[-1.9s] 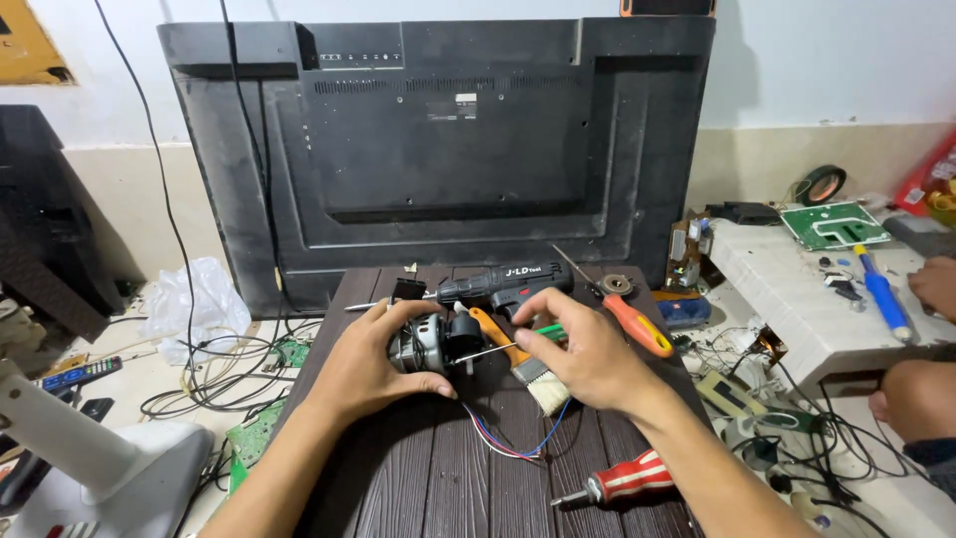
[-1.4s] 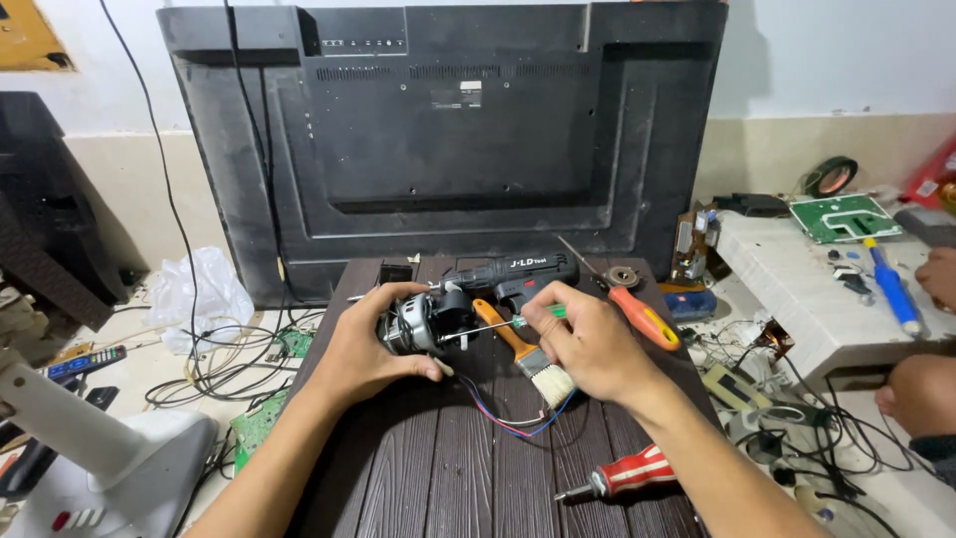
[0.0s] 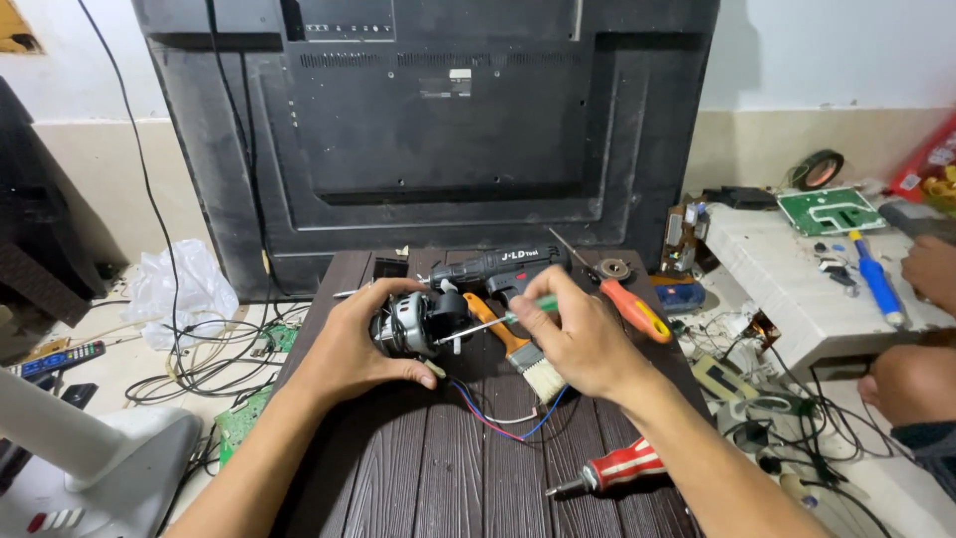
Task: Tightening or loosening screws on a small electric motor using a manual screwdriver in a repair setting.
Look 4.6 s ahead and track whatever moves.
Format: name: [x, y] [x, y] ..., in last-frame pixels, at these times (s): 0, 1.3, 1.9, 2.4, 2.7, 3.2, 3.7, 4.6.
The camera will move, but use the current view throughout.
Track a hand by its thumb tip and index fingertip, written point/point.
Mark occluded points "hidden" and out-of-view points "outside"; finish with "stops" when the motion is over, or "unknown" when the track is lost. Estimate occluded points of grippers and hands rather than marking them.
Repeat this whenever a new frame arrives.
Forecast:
thin green-handled screwdriver: [508, 315] [510, 315] [509, 334] [508, 371] [507, 373] [516, 371] stops
left hand: [441, 391]/[423, 282] [440, 386]/[420, 281] [446, 390]/[435, 292] [435, 369]/[432, 301] [433, 373]/[432, 304] stops
right hand: [519, 304]/[532, 316] [516, 317]/[527, 315] [517, 341]/[508, 329] [519, 381]/[515, 366] [515, 382]/[507, 375] [526, 388]/[522, 367] [532, 412]/[536, 383] [530, 369]/[541, 370]

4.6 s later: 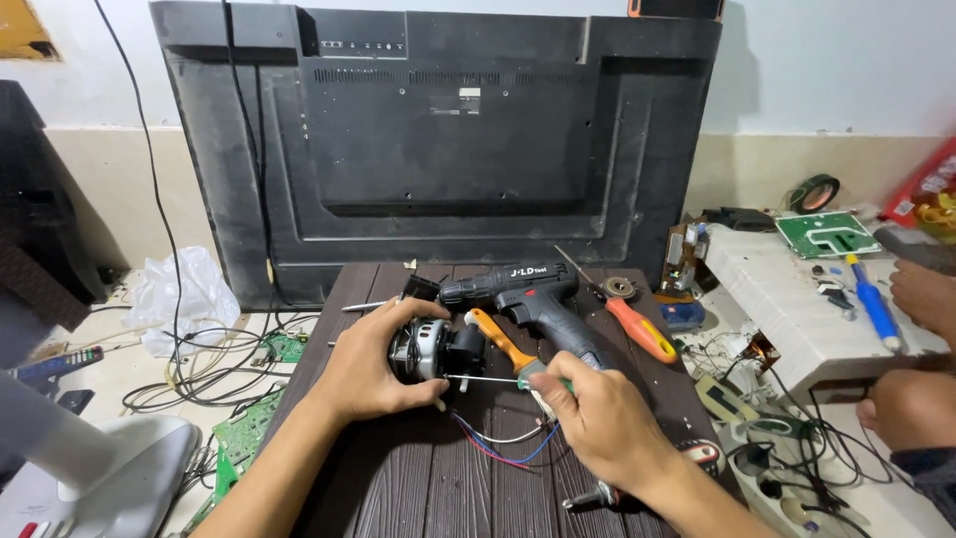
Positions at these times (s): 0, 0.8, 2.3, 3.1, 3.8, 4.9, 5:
thin green-handled screwdriver: [521, 381] [518, 380] [517, 397] [512, 403] [487, 404] [464, 396] [465, 396]
left hand: [436, 391]/[442, 321] [434, 392]/[441, 321] [431, 346]/[441, 324] stops
right hand: [538, 386]/[548, 388] [541, 393]/[547, 371] [530, 398]/[539, 417] [510, 415]/[521, 405] [491, 413]/[506, 409] [471, 396]/[505, 422] [472, 397]/[505, 432]

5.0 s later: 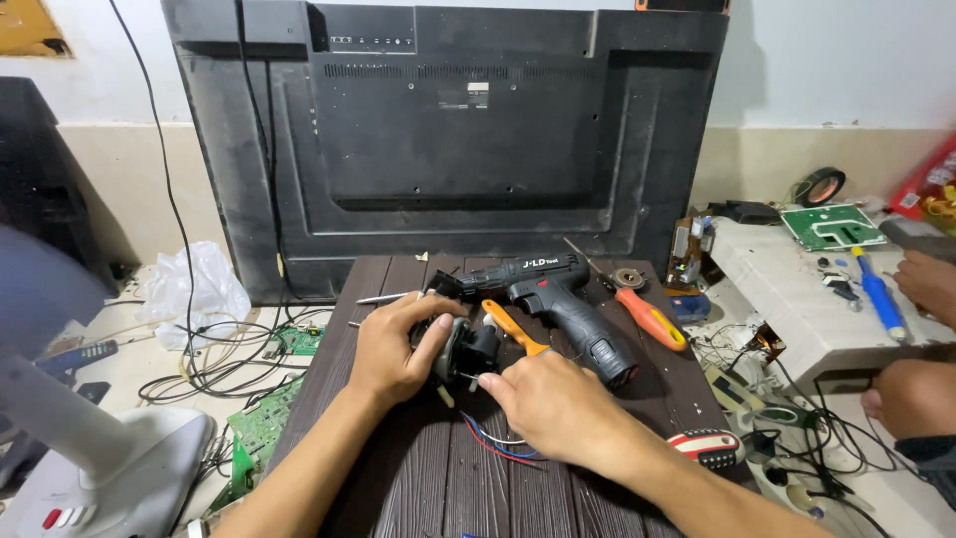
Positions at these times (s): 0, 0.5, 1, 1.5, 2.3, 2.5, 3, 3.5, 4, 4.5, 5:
small silver and black electric motor with wires: [456, 348] [450, 347] [426, 346] [428, 351] [428, 357] [430, 356] [418, 349] [412, 350] [427, 347] stops
thin green-handled screwdriver: [481, 380] [495, 371] [510, 362] [526, 352] [523, 346] [523, 345] [524, 333] [531, 346] [539, 360] [533, 369] [530, 370]
left hand: [446, 326]/[457, 317] [433, 336]/[436, 284] [406, 324]/[412, 294] [412, 317]/[438, 297] [445, 354]/[440, 298] [431, 337]/[439, 302] [394, 296]/[411, 297] [386, 300]/[391, 280] [435, 334]/[432, 298] [438, 337]/[439, 297] [444, 342]/[446, 303]
right hand: [488, 381]/[520, 415] [538, 341]/[549, 353] [543, 335]/[538, 325] [534, 364]/[527, 352] [532, 355]/[520, 333] [528, 356]/[519, 333] [544, 358]/[528, 331] [540, 352]/[527, 323] [535, 368]/[541, 362] [531, 363]/[544, 374] [528, 379]/[518, 370]

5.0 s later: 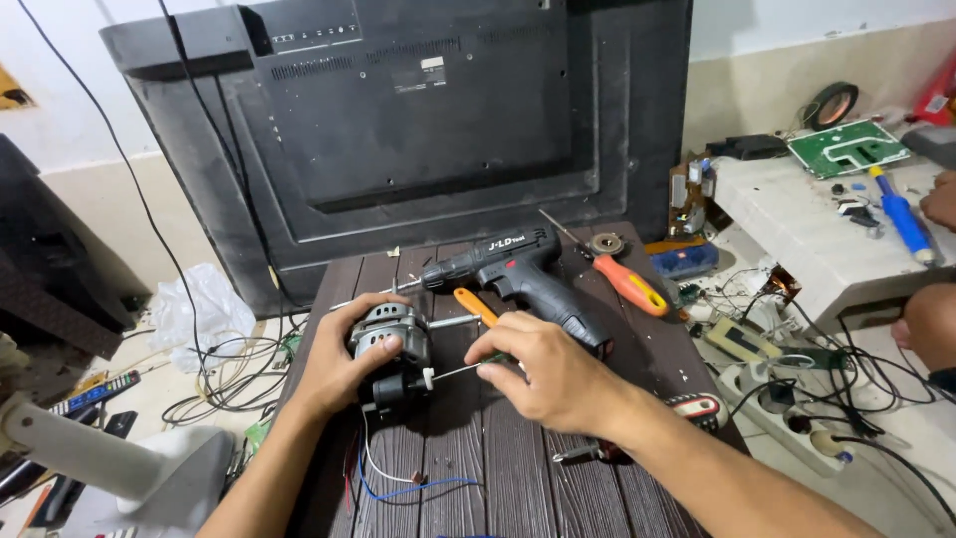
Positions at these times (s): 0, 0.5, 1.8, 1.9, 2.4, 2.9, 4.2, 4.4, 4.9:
thin green-handled screwdriver: [490, 362] [483, 370] [471, 370] [470, 370] [480, 359] [558, 463] [688, 516] [647, 504] [606, 516]
left hand: [405, 343]/[410, 302] [403, 336]/[408, 301] [408, 337]/[407, 305] [407, 336]/[407, 304] [408, 327]/[408, 298] [393, 317]/[391, 301] [390, 313]/[383, 299] [390, 317]/[384, 300] [399, 351]/[385, 306]
right hand: [487, 371]/[478, 363] [481, 378]/[471, 370] [473, 377]/[466, 374] [473, 375]/[465, 371] [477, 358]/[488, 355] [556, 479]/[567, 454] [655, 520]/[667, 508] [647, 520]/[646, 497] [608, 524]/[600, 477]

